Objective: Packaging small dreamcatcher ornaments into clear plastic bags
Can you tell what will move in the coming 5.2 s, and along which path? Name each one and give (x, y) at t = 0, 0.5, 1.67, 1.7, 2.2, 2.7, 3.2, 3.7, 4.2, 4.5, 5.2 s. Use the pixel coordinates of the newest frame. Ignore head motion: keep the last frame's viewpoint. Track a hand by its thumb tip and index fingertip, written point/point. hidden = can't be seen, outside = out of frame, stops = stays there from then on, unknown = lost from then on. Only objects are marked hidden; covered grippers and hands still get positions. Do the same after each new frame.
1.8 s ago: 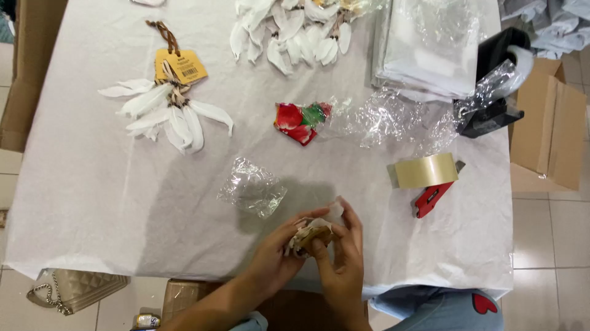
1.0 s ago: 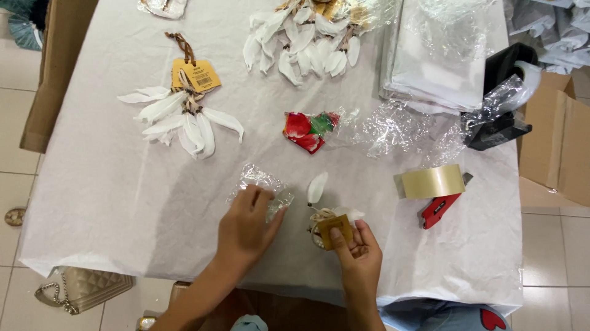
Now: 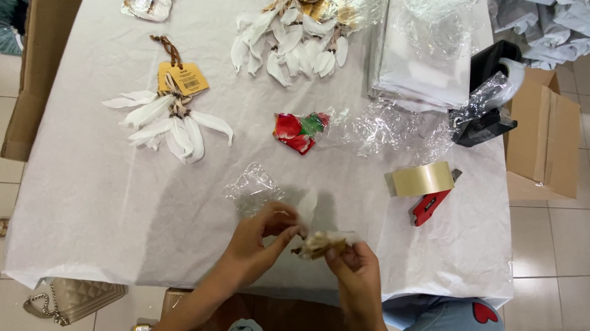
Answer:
white feather dreamcatcher with yellow tag: (323, 242) (315, 245) (294, 227) (294, 227) (301, 217) (300, 215) (300, 211) (298, 209) (291, 204) (287, 209) (281, 204)
small clear plastic bag: (254, 188) (254, 188) (269, 189) (269, 188) (285, 189) (280, 189) (282, 192) (279, 190) (263, 191) stops
left hand: (299, 230)/(296, 219) (295, 250)/(303, 247) (269, 212)/(272, 206) (269, 213)/(273, 206) (284, 216)/(285, 211) (280, 217)/(286, 215) (277, 212)/(264, 204) (281, 213)/(280, 202) (282, 214)/(284, 199) (278, 208)/(286, 198) (277, 205)/(283, 197)
right hand: (327, 249)/(328, 236) (314, 254)/(311, 235) (288, 227)/(299, 201) (289, 226)/(298, 200) (299, 214)/(303, 207) (300, 211)/(308, 205) (301, 207)/(310, 197) (302, 213)/(308, 203) (297, 214)/(315, 206) (299, 215)/(307, 204) (300, 216)/(304, 202)

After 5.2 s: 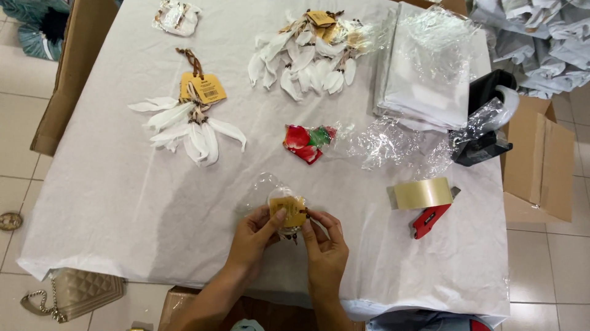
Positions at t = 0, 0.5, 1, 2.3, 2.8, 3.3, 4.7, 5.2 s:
white feather dreamcatcher with yellow tag: (288, 211) (284, 214) (273, 215) (301, 230) (304, 243) (300, 240) (284, 201) (287, 191)
small clear plastic bag: (276, 197) (279, 205) (282, 212) (302, 223) (305, 237) (301, 233) (292, 207) (293, 199)
left hand: (283, 212)/(289, 205) (290, 220)/(294, 216) (290, 223)/(296, 217) (288, 238)/(288, 222) (295, 241)/(296, 236) (295, 238)/(295, 226) (286, 217)/(302, 201) (283, 211)/(291, 200)
right hand: (305, 224)/(310, 211) (312, 223)/(317, 213) (301, 230)/(319, 207) (327, 225)/(326, 215) (306, 240)/(312, 227) (316, 230)/(314, 227) (317, 205)/(317, 207) (321, 215)/(321, 217)

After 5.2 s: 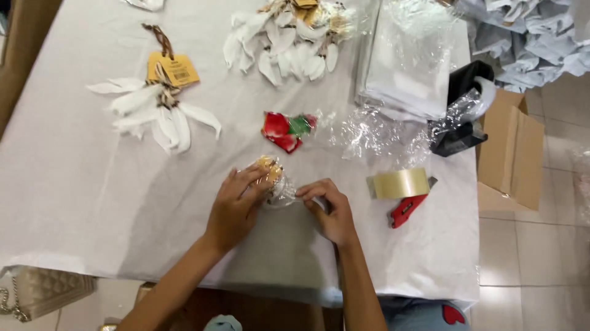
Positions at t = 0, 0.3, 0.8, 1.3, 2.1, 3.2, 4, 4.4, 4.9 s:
white feather dreamcatcher with yellow tag: (267, 175) (268, 174) (273, 171) (276, 173) (278, 175) (276, 176) (277, 179) (281, 181) (282, 182)
left hand: (263, 195)/(271, 184) (264, 195)/(275, 182) (265, 193)/(279, 181) (266, 193)/(284, 181) (269, 194)/(285, 186) (263, 218)/(266, 206) (264, 191)/(261, 191) (264, 188)/(259, 192) (267, 189)/(259, 185)
right hand: (302, 199)/(302, 201) (290, 202)/(291, 188) (299, 201)/(297, 206) (293, 217)/(294, 204) (289, 218)/(276, 216) (301, 212)/(294, 210) (296, 194)/(296, 194) (296, 193)/(298, 194) (297, 197)/(305, 194)

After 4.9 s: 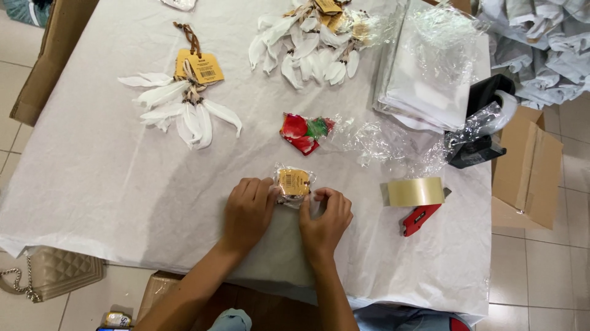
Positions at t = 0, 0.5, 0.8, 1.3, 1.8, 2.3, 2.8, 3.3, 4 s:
white feather dreamcatcher with yellow tag: (294, 183) (295, 186) (295, 184) (286, 191) (285, 195) (278, 207) (277, 207) (199, 47) (193, 10)
small clear plastic bag: (294, 185) (295, 189) (295, 186) (288, 196) (288, 196) (284, 205) (281, 202) (194, 46) (195, 9)
left hand: (279, 188)/(272, 184) (277, 192)/(290, 181) (296, 218)/(309, 196) (295, 215)/(294, 190) (282, 205)/(286, 187) (277, 207)/(274, 192) (278, 206)/(271, 191) (185, 39)/(176, 28) outside
right hand: (308, 199)/(316, 196) (316, 203)/(307, 202) (320, 203)/(308, 200) (307, 199)/(311, 189) (307, 201)/(312, 191) (309, 202)/(317, 188) (298, 205)/(309, 189) (313, 198)/(315, 184) (312, 203)/(313, 189)

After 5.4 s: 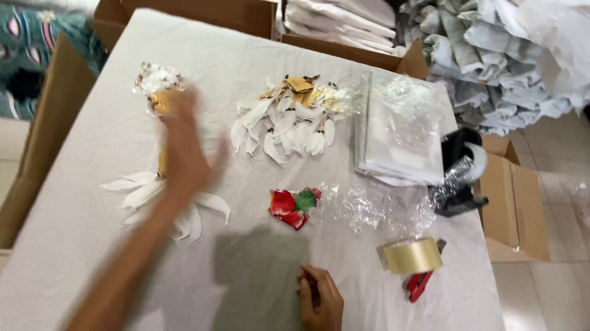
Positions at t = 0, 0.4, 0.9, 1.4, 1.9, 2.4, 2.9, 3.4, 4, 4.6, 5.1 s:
small clear plastic bag: (324, 201) (324, 201) (319, 216) (314, 222) (287, 243) (293, 244) (280, 252) (277, 251) (270, 272) stops
left hand: (224, 134)/(188, 93) (299, 245)/(320, 229) (291, 243)/(303, 233) (285, 241)/(289, 238) (275, 285)/(279, 260) (274, 247)/(270, 244) (266, 234)/(257, 228) (263, 242)/(264, 236) (260, 241)/(261, 237) (262, 245)/(254, 239) (265, 251)/(265, 249)
right hand: (305, 280)/(300, 269) (319, 282)/(311, 270) (328, 237)/(335, 213) (351, 237)/(346, 225) (348, 258)/(352, 231) (315, 263)/(310, 261) (299, 238)/(308, 224) (296, 243)/(317, 220) (294, 244)/(297, 242) stops

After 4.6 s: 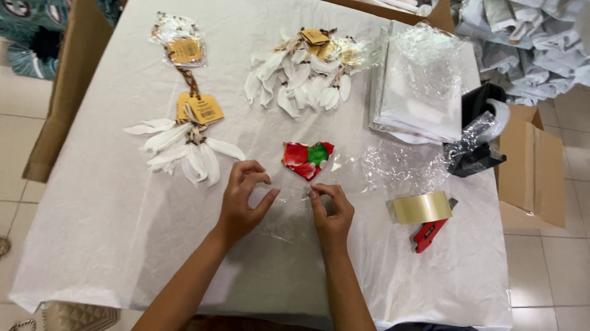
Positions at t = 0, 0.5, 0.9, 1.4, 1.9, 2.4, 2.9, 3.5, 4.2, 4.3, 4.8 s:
small clear plastic bag: (288, 212) (287, 215) (287, 217) (288, 220) (286, 229) (285, 224) (286, 216) (284, 216) (285, 222) stops
left hand: (278, 188)/(269, 182) (281, 194)/(280, 192) (283, 195)/(282, 195) (285, 204)/(286, 204) (288, 206)/(288, 208) (287, 207)/(286, 205) (282, 192)/(284, 191) (280, 197)/(281, 194) (280, 196)/(279, 190) (279, 197)/(275, 183) (276, 193)/(281, 190)
right hand: (312, 190)/(311, 186) (310, 190)/(309, 187) (306, 193)/(307, 185) (302, 194)/(304, 192) (295, 200)/(298, 192) (295, 199)/(303, 195) (289, 200)/(299, 188) (301, 195)/(304, 192) (304, 199)/(298, 195) stops

